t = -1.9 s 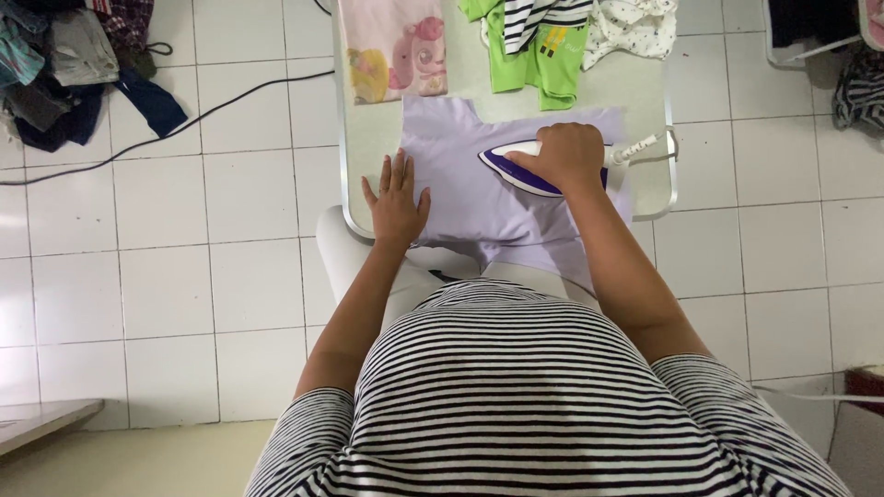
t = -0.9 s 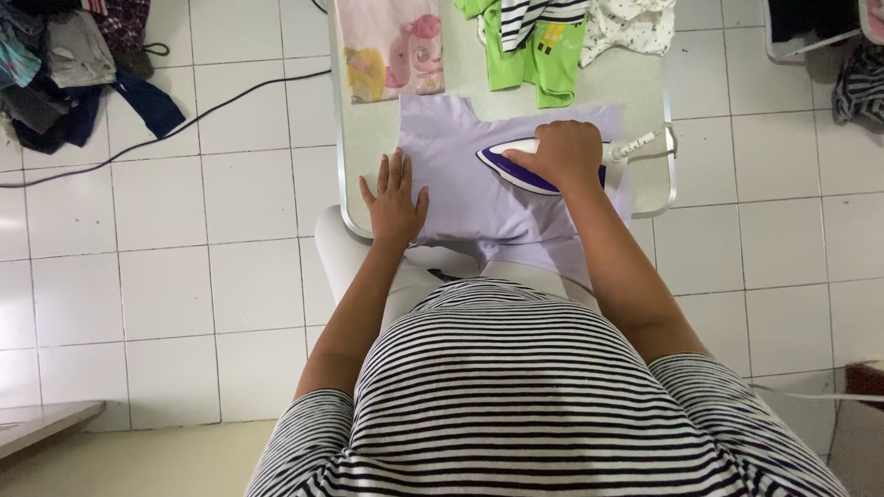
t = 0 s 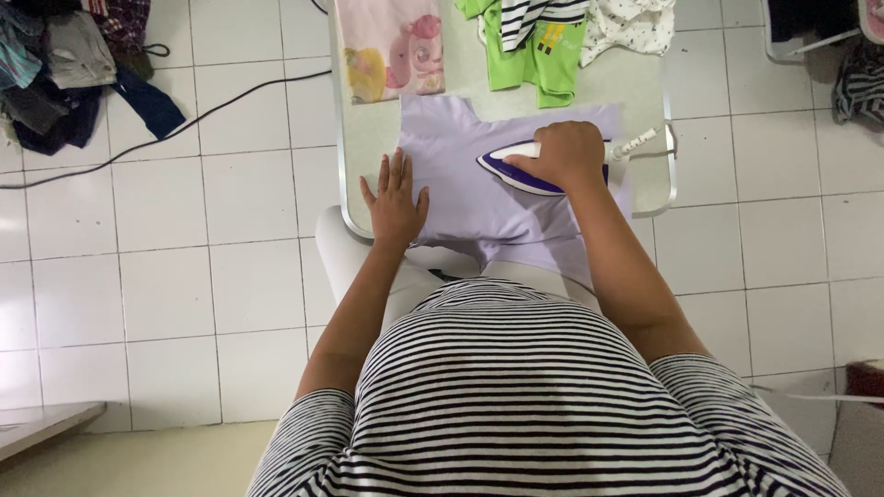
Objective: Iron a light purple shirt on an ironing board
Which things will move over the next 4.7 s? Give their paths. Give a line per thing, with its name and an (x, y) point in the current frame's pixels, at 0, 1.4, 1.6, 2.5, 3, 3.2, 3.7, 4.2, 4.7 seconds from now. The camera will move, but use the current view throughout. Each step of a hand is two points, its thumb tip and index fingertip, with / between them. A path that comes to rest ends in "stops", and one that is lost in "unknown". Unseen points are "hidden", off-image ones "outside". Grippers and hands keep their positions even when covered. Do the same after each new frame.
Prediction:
right hand: (510, 162)/(544, 150) (511, 165)/(543, 154) (510, 160)/(543, 151) (511, 152)/(544, 147) (509, 165)/(543, 154) (510, 155)/(546, 151) (512, 158)/(546, 152) (512, 164)/(544, 151) (508, 143)/(553, 154)

